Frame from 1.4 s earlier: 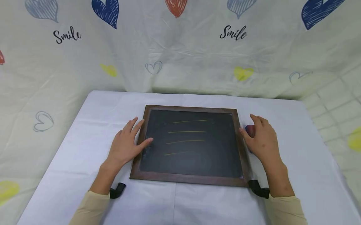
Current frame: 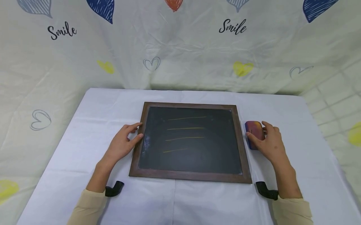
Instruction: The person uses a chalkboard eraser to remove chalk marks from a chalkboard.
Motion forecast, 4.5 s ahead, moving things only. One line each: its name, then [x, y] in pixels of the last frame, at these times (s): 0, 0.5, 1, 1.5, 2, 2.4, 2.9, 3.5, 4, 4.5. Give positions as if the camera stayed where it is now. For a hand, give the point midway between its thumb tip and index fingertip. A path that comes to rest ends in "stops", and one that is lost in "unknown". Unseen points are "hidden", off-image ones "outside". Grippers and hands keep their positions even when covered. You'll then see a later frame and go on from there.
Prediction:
blue and purple chalkboard eraser: [255, 134] [255, 134] [257, 130] [256, 128] [253, 126] [253, 124] [254, 122] [254, 120] [252, 119] [251, 116]
right hand: [261, 128] [261, 131] [265, 129] [265, 125] [261, 128] [261, 124] [265, 121] [266, 119] stops

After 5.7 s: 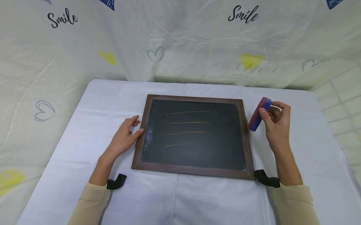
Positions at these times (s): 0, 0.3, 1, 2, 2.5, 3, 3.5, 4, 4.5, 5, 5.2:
blue and purple chalkboard eraser: [259, 114] [258, 112] [252, 109] [234, 107] [226, 107] [224, 109] [225, 109] [224, 109] [224, 108] [220, 109] [218, 109]
right hand: [271, 106] [263, 105] [253, 106] [234, 107] [227, 107] [226, 108] [231, 111] [229, 111] [228, 111] [224, 111] [222, 112]

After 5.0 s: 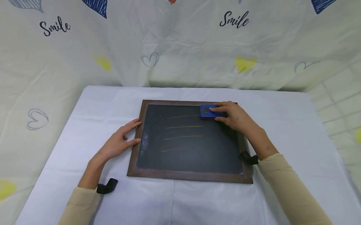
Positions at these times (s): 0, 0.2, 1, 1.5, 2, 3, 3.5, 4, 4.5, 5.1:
blue and purple chalkboard eraser: [215, 112] [213, 112] [202, 113] [197, 113] [192, 112] [184, 113] [177, 114] stops
right hand: [219, 114] [217, 115] [205, 114] [200, 115] [195, 115] [186, 115] [179, 116] [174, 116] [174, 116] [178, 116]

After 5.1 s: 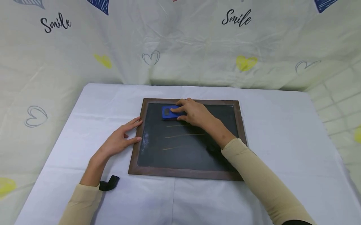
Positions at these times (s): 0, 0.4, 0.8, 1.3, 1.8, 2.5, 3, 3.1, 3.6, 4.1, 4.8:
blue and purple chalkboard eraser: [176, 112] [184, 113] [192, 113] [203, 113] [212, 113] [221, 113] [221, 113] [222, 114] [223, 119] [222, 122] [213, 121]
right hand: [179, 115] [187, 115] [195, 115] [206, 115] [216, 115] [226, 116] [226, 115] [227, 116] [228, 122] [227, 125] [217, 123]

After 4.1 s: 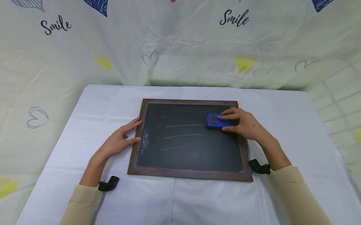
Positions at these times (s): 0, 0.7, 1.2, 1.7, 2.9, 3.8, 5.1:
blue and purple chalkboard eraser: [221, 122] [212, 121] [206, 121] [201, 120] [190, 120] [179, 120] [172, 121]
right hand: [226, 124] [216, 123] [210, 123] [204, 122] [192, 122] [182, 122] [174, 123]

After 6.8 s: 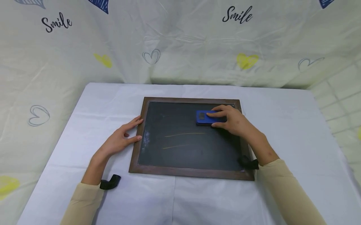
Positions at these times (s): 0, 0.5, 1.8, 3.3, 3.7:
blue and purple chalkboard eraser: [211, 118] [221, 118] [221, 130] [206, 129] [200, 129]
right hand: [215, 120] [225, 121] [226, 133] [210, 131] [204, 131]

